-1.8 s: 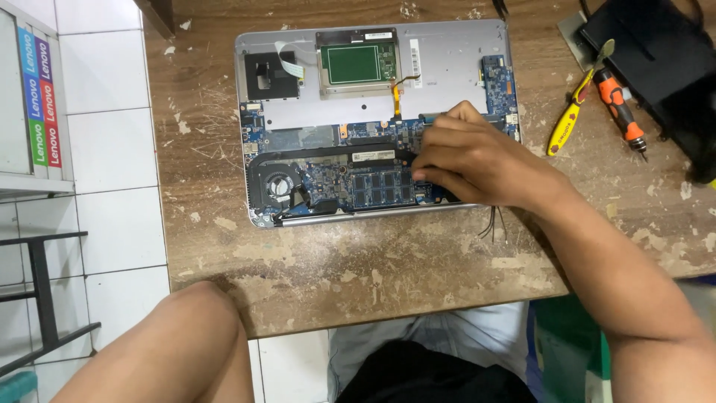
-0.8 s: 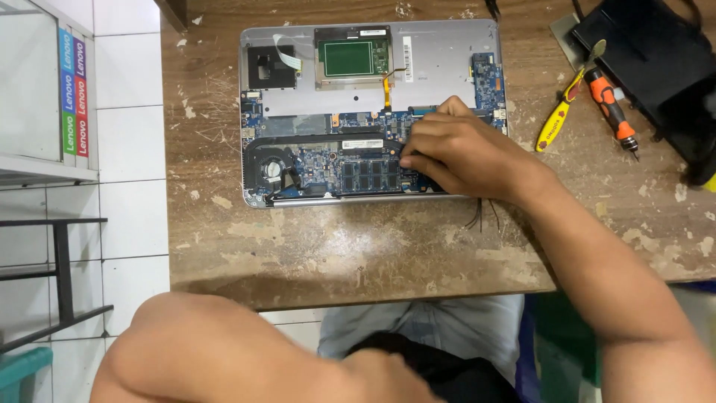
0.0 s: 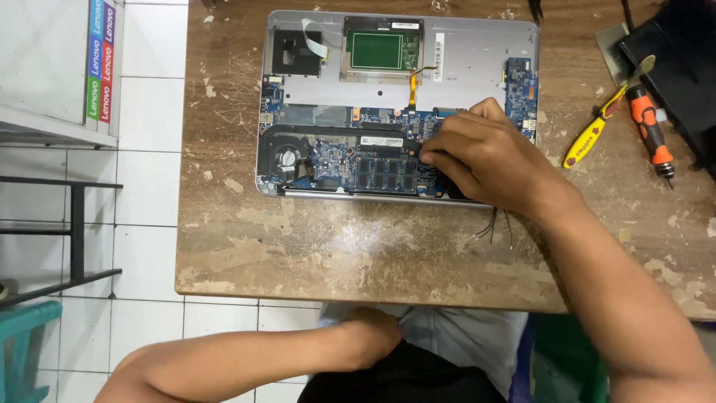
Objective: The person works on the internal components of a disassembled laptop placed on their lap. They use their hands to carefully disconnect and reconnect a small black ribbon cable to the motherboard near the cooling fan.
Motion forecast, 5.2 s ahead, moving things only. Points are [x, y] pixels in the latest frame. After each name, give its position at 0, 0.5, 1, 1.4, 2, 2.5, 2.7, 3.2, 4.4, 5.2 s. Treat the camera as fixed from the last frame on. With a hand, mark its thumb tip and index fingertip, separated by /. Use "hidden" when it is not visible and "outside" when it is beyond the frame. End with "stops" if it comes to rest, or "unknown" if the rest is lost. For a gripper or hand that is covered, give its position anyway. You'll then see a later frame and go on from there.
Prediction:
thin black cable: [420, 153] [422, 152] [423, 149] [422, 151] [407, 150] [405, 151] [404, 141] [393, 136] [360, 118] [385, 132]
left hand: [378, 344]/[378, 340] [368, 332]/[376, 331] [376, 326]/[386, 325] [454, 239]/[446, 241] [394, 153]/[395, 126] [384, 156]/[396, 126] [373, 154]/[393, 131] [354, 144]/[377, 126] [350, 119]/[346, 123] [368, 143]/[370, 134]
right hand: [424, 161]/[425, 156] [425, 159]/[426, 153] [426, 157]/[425, 151] [433, 155]/[435, 155] [414, 157]/[417, 151] [411, 158]/[420, 153] [409, 148]/[410, 141] [394, 146]/[407, 152] [355, 142]/[361, 138] [401, 145]/[401, 138]

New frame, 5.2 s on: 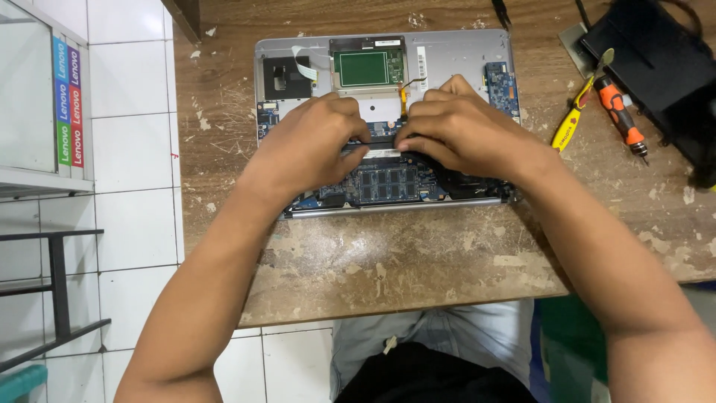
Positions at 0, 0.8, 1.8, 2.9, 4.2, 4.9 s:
thin black cable: [383, 142] [376, 142] [372, 130] [396, 128] [409, 143] [412, 144]
left hand: [367, 154]/[368, 145] [351, 152]/[360, 151] [333, 125]/[342, 134] [373, 134]/[373, 128] [375, 139]/[375, 133] [378, 139]/[378, 135]
right hand: [400, 152]/[398, 146] [398, 152]/[388, 144] [383, 139]/[377, 133] [407, 131]/[402, 128] [427, 149]/[423, 147] [426, 149]/[420, 150]

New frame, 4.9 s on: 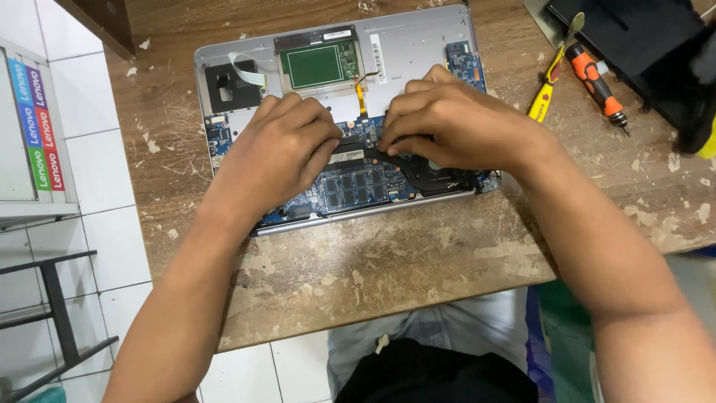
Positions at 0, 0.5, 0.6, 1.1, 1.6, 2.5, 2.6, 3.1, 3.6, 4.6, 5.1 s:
thin black cable: [374, 146] [367, 141] [369, 137] [370, 151] [380, 168] [373, 158] [371, 154] [339, 151] [319, 161] [337, 190] [358, 190]
left hand: [338, 144]/[338, 139] [346, 156]/[342, 142] [353, 165]/[344, 141] [357, 165]/[355, 145] [359, 174]/[356, 149] [359, 163]/[356, 142] [358, 160]/[355, 139] [333, 136]/[331, 129] [321, 122]/[318, 123] [328, 157]/[320, 158] [340, 181]/[335, 150]
right hand: [388, 150]/[383, 151] [384, 142]/[378, 141] [383, 138]/[378, 137] [380, 155]/[376, 152] [391, 183]/[383, 186] [381, 167]/[378, 163] [380, 164]/[376, 160] [347, 175]/[339, 168] [324, 183]/[318, 177] [348, 203]/[345, 204] [369, 195]/[367, 195]

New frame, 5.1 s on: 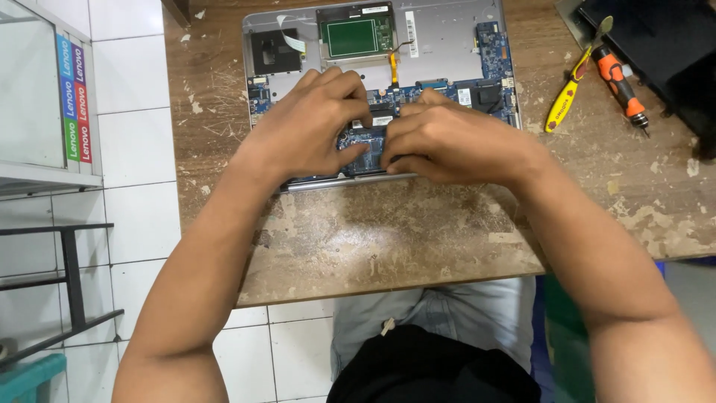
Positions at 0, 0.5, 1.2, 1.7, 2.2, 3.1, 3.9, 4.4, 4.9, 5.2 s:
thin black cable: [383, 162] [400, 158] [401, 155] [404, 160] [403, 154] [357, 130] [347, 136] [344, 164] stops
left hand: [365, 154]/[364, 124] [375, 163]/[369, 125] [386, 168]/[383, 132] [387, 168]/[387, 144] [383, 161]/[383, 136] [355, 115]/[350, 120] [345, 121]/[349, 121] [343, 114]/[351, 115] [342, 111]/[348, 116] [346, 116]/[350, 116]
right hand: [393, 167]/[391, 168] [412, 161]/[407, 162] [411, 162]/[403, 159] [415, 170]/[406, 171] [411, 159]/[404, 158] [364, 144]/[356, 138] [351, 148]/[347, 144] [351, 176]/[342, 172] [350, 173]/[345, 167] [350, 166]/[343, 163]

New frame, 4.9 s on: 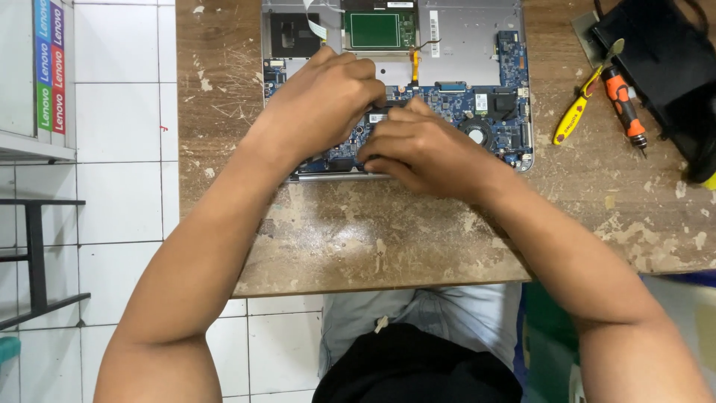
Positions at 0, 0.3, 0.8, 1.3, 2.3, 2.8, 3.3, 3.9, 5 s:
thin black cable: [361, 157] [360, 153] [359, 163] [379, 166] [419, 159] [430, 132] [428, 142] [432, 147] [433, 148]
left hand: [360, 104]/[366, 109] [364, 109]/[368, 110] [367, 141]/[377, 105] [370, 155]/[378, 108] [391, 162]/[394, 108] [404, 159]/[404, 120] [417, 170]/[417, 159] [424, 168]/[418, 168] [424, 170]/[421, 160]
right hand: [366, 167]/[361, 162] [367, 161]/[359, 157] [372, 171]/[362, 169] [392, 171]/[382, 169] [428, 167]/[421, 164] [435, 142]/[430, 139] [439, 143]/[434, 142] [448, 151]/[453, 152] [443, 143]/[452, 144]

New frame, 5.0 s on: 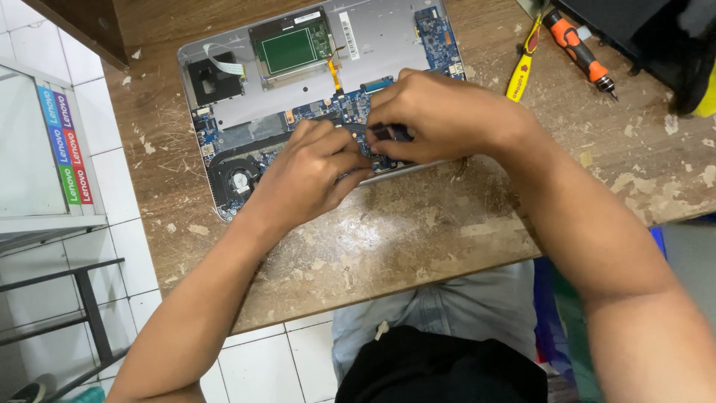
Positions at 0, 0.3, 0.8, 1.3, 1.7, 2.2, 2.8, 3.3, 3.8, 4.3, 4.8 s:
thin black cable: [370, 154] [373, 161] [369, 148] [361, 141] [375, 133] [391, 144] [386, 122] [386, 130] [406, 114] [399, 119] [389, 136]
left hand: [369, 178]/[365, 168] [368, 177]/[369, 167] [363, 176]/[375, 169] [366, 175]/[379, 174] [360, 167]/[361, 156] [360, 164]/[359, 143] [366, 162]/[367, 134] [368, 168]/[372, 128] [375, 173]/[380, 131] [383, 188]/[376, 134] [384, 187]/[373, 134]
right hand: [377, 149]/[385, 147] [378, 162]/[374, 161] [373, 142]/[361, 135] [363, 136]/[365, 132] [380, 131]/[382, 129] [394, 147]/[395, 151] [390, 123]/[389, 122] [390, 132]/[390, 131] [408, 118]/[423, 121] [402, 121]/[419, 124] [398, 137]/[392, 139]

